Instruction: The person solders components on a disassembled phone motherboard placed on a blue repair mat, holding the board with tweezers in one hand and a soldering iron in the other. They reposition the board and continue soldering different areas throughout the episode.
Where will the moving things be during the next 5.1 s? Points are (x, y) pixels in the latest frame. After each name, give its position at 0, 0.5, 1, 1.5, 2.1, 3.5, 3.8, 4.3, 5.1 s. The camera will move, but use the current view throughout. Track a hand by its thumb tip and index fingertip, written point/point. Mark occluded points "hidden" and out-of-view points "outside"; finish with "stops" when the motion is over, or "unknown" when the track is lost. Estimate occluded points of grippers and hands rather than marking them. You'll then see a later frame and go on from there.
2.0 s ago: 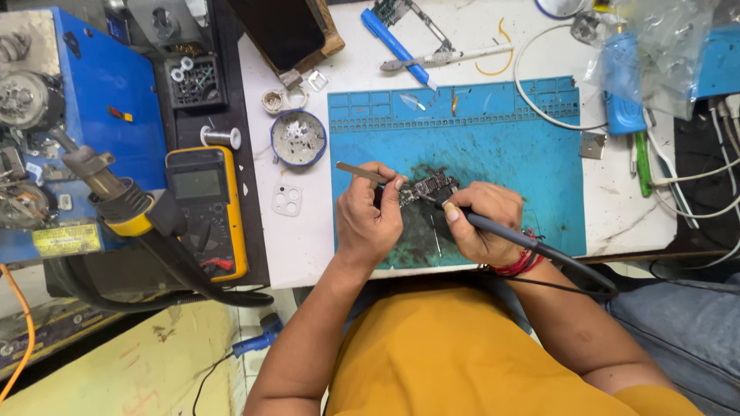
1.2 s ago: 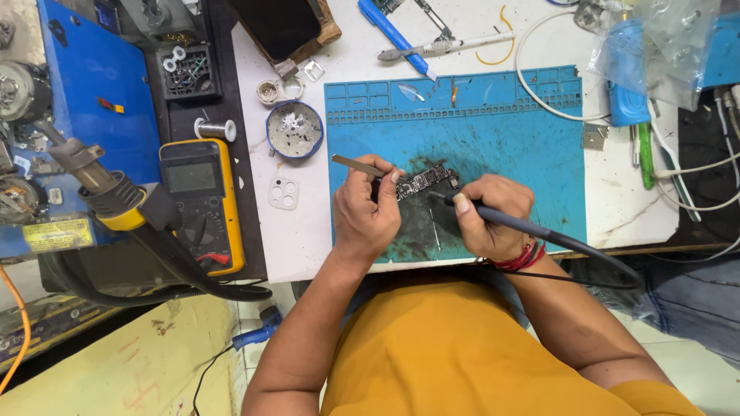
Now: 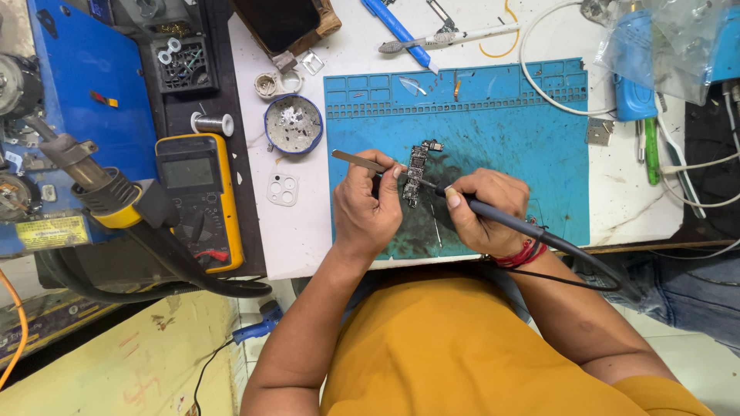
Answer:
metal tweezers: (367, 163) (366, 162) (357, 163) (357, 160) (356, 158) (248, 154) (252, 137) (250, 125) (238, 127)
dark grey soldering iron: (491, 213) (490, 213) (482, 205) (485, 199) (668, 66) (432, 183) (438, 181) stops
left hand: (396, 166)/(388, 161) (393, 165)/(386, 160) (384, 166)/(378, 160) (383, 162)/(377, 156) (385, 162)/(378, 157) (285, 138)/(275, 130) (278, 121)/(270, 116) (273, 111)/(268, 107) (268, 111)/(260, 111)
right hand: (452, 189)/(456, 194) (450, 192)/(456, 196) (449, 184)/(451, 185) (449, 174)/(451, 164) (711, 72)/(691, 19) (407, 195)/(412, 156) (409, 192)/(418, 153) stops

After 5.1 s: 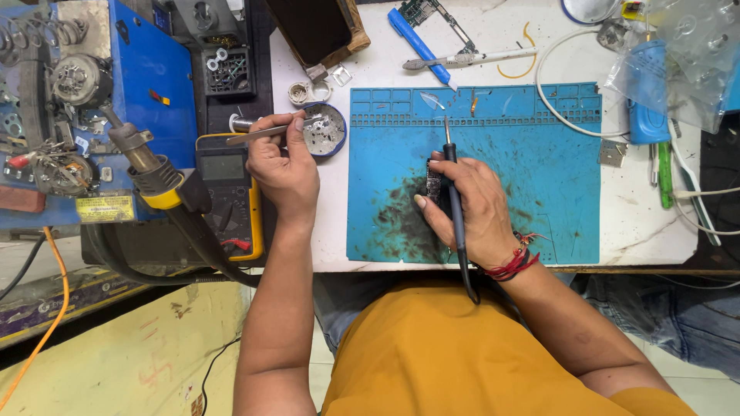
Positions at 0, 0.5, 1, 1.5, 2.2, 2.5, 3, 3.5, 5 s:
metal tweezers: (269, 132) (281, 134) (263, 146) (376, 175) (394, 181) (393, 181) (392, 180) (391, 179) (400, 186)
dark grey soldering iron: (454, 194) (454, 194) (482, 189) (513, 203) (517, 221) (514, 222) (510, 220) (510, 221) (504, 231)
left hand: (297, 119)/(291, 118) (307, 123)/(304, 118) (302, 132)/(294, 131) (409, 176)/(403, 172) (418, 182)/(416, 178) (417, 182)/(414, 179) (417, 182)/(415, 177) (417, 181)/(414, 176) (423, 184)/(420, 181)
right hand: (422, 202)/(436, 165) (422, 203)/(436, 166) (458, 182)/(476, 148) (490, 190)/(492, 178) (489, 202)/(491, 206) (481, 204)/(483, 207) (478, 203)/(481, 206) (479, 202)/(482, 207) (471, 208)/(477, 212)

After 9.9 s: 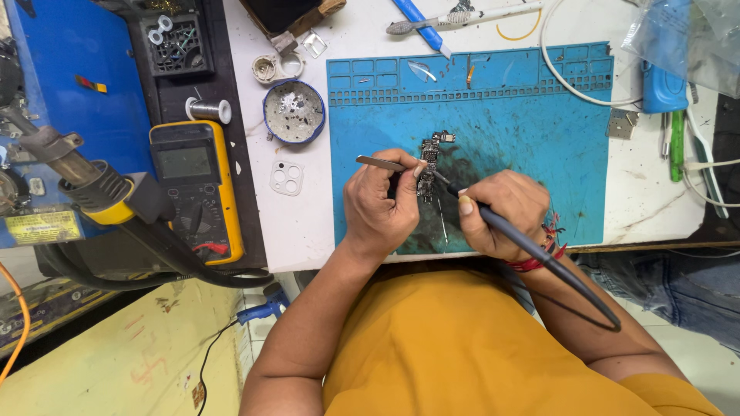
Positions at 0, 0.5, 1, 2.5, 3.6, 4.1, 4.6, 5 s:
dark grey soldering iron: (493, 220) (499, 215) (506, 209) (505, 208) (503, 209) (502, 210) (502, 211) (502, 204)
right hand: (464, 193)/(471, 197) (466, 190)/(474, 193) (470, 186)/(481, 189) (469, 183)/(478, 188) (471, 185)/(481, 191) (471, 186)/(481, 192) (471, 186)/(481, 192) (472, 182)/(475, 170)

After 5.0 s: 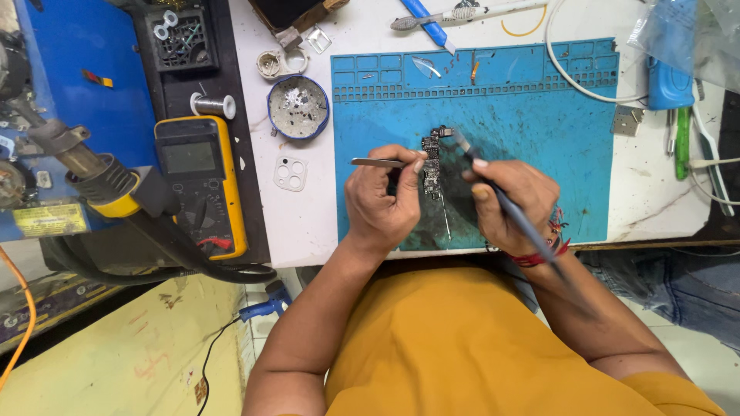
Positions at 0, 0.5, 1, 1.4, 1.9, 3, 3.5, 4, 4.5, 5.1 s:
phone motherboard: (431, 162) (424, 159) (439, 135) (441, 143) (443, 158) (443, 157) (445, 158) (439, 154) (427, 148) (427, 150)
metal tweezers: (384, 163) (369, 178) (352, 149) (369, 134) (377, 155) (378, 157) (380, 158) (376, 159) (365, 156) (374, 157)
dark grey soldering iron: (505, 201) (455, 172) (511, 147) (535, 181) (508, 209) (499, 210) (500, 210) (505, 201) (504, 194) (500, 201)
left hand: (417, 158)/(410, 154) (387, 178)/(378, 165) (388, 142)/(381, 133) (409, 134)/(400, 130) (412, 155)/(405, 151) (412, 154)/(405, 150) (415, 154)/(407, 151) (410, 154)/(404, 150) (399, 150)/(391, 145) (409, 154)/(403, 147)
right hand: (475, 179)/(478, 167) (445, 167)/(436, 144) (479, 127)/(511, 88) (492, 156)/(491, 156) (472, 183)/(478, 184) (461, 181)/(470, 184) (466, 181)/(472, 185) (471, 172)/(476, 177) (468, 168)/(474, 170) (465, 177)/(471, 177)

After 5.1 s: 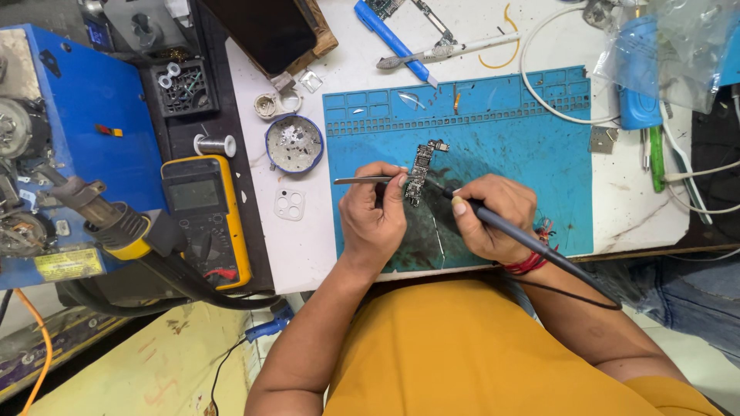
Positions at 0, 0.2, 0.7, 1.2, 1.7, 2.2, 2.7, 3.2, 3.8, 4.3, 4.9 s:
dark grey soldering iron: (491, 217) (490, 217) (490, 219) (490, 219) (497, 209) (511, 215) (498, 218) (495, 218) (495, 218) stops
right hand: (456, 195)/(462, 195) (454, 197)/(460, 197) (455, 197)/(461, 197) (456, 197)/(462, 196) (463, 184)/(468, 186) (471, 192)/(479, 191) (462, 196)/(469, 197) stops

